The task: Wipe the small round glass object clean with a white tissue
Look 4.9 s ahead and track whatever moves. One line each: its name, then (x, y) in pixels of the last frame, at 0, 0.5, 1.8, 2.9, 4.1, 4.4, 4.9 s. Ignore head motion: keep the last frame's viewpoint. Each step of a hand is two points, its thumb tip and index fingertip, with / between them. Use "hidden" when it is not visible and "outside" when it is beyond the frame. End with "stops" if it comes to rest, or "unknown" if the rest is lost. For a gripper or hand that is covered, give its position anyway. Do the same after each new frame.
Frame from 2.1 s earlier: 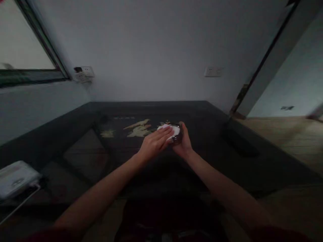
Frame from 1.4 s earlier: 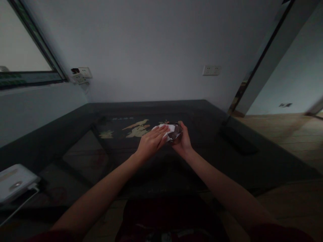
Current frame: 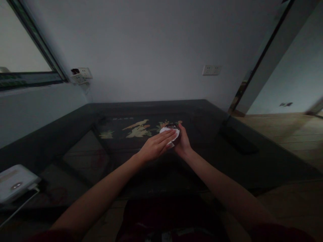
left hand: (170, 146)/(178, 135) (165, 138)/(172, 130) (170, 145)/(179, 136) (166, 142)/(175, 136) (169, 141)/(176, 133) (165, 139)/(173, 132) (167, 139)/(175, 131)
right hand: (178, 124)/(170, 128) (180, 122)/(173, 125) (176, 125)/(169, 129) (183, 124)/(176, 125) (176, 125)/(170, 128) stops

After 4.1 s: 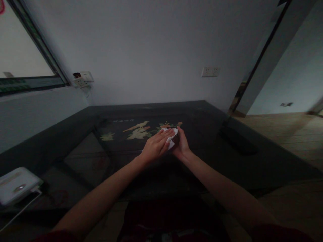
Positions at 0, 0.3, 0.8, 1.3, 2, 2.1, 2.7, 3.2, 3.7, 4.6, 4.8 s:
small round glass object: (173, 139) (174, 136) (173, 138) (173, 140) (174, 137) (172, 138) (176, 135) (175, 136) (178, 133) (175, 135) (174, 134)
left hand: (168, 143)/(176, 134) (165, 141)/(173, 134) (166, 141)/(174, 133) (167, 143)/(176, 134) (163, 140)/(171, 133) (164, 139)/(171, 132) (165, 145)/(175, 138) (163, 141)/(172, 133) (163, 145)/(173, 137) (164, 145)/(174, 138) (167, 149)/(178, 142)
right hand: (176, 127)/(170, 129) (179, 125)/(171, 128) (176, 127)/(169, 129) (176, 127)/(170, 129) (177, 126)/(170, 128) (175, 127)/(169, 129) (181, 124)/(174, 128) (178, 126)/(171, 127) (183, 122)/(175, 125) (180, 124)/(174, 127) (179, 125)/(172, 129)

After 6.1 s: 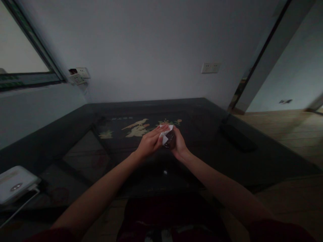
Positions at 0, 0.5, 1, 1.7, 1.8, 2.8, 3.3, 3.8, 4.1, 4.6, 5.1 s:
small round glass object: (169, 139) (168, 140) (172, 134) (171, 139) (171, 138) (173, 136) (169, 140) (169, 139) (169, 138) (175, 134) (173, 133)
white tissue: (166, 133) (164, 135) (169, 137) (168, 133) (166, 133) (166, 133) (165, 136) (161, 136) (159, 135) (162, 136) (169, 138)
left hand: (162, 138)/(171, 129) (162, 135)/(169, 130) (168, 149)/(180, 143) (166, 140)/(175, 131) (164, 137)/(172, 128) (163, 137)/(170, 131) (163, 136)/(170, 129) (159, 134)/(165, 132) (158, 132)/(164, 132) (160, 138)/(167, 131) (167, 146)/(177, 136)
right hand: (172, 126)/(166, 128) (171, 127)/(165, 130) (176, 125)/(171, 127) (173, 128)/(168, 129) (173, 127)/(169, 129) (176, 127)/(171, 128) (172, 127)/(168, 130) (172, 126)/(167, 130) (172, 126)/(168, 129) (178, 125)/(172, 124) (175, 126)/(173, 127)

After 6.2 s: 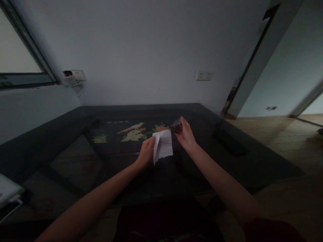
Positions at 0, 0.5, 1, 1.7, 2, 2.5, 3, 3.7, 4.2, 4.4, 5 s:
small round glass object: (177, 126) (180, 127) (181, 132) stops
white tissue: (163, 145) (157, 143) (158, 144) (158, 145) (159, 145) (158, 143) (165, 141) (190, 145) (190, 149) stops
left hand: (155, 135)/(158, 145) (152, 134)/(158, 135) (155, 137)/(156, 136) (155, 140)/(157, 139) (156, 141)/(159, 136) (156, 133)/(158, 133) (153, 135)/(159, 136) (181, 149)/(184, 143) (187, 155)/(185, 145) (188, 156)/(184, 144) (176, 145)/(179, 140)
right hand: (181, 118)/(182, 120) (176, 131)/(180, 120) (176, 136)/(178, 126) (175, 138)/(176, 127) (175, 138)/(176, 127) (165, 137)/(166, 134) (172, 140)/(175, 140) (194, 146)/(198, 148) (191, 149)/(187, 141) (193, 153)/(187, 144) (192, 140)/(188, 133)

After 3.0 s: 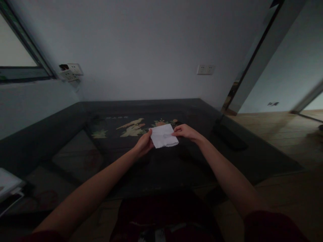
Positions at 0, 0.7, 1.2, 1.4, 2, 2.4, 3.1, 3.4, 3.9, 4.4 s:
white tissue: (164, 136) (189, 140) (189, 144) stops
left hand: (152, 130)/(159, 131) (180, 144)/(183, 138) (186, 150)/(184, 140) (187, 151)/(184, 139) (175, 140)/(178, 135) (158, 159)/(156, 162) stops
right hand: (171, 135)/(174, 136) (193, 141)/(198, 143) (190, 144)/(186, 136) (192, 148)/(186, 139) (191, 135)/(187, 129) (159, 162)/(163, 161) (160, 163)/(164, 165) (161, 163)/(164, 164) stops

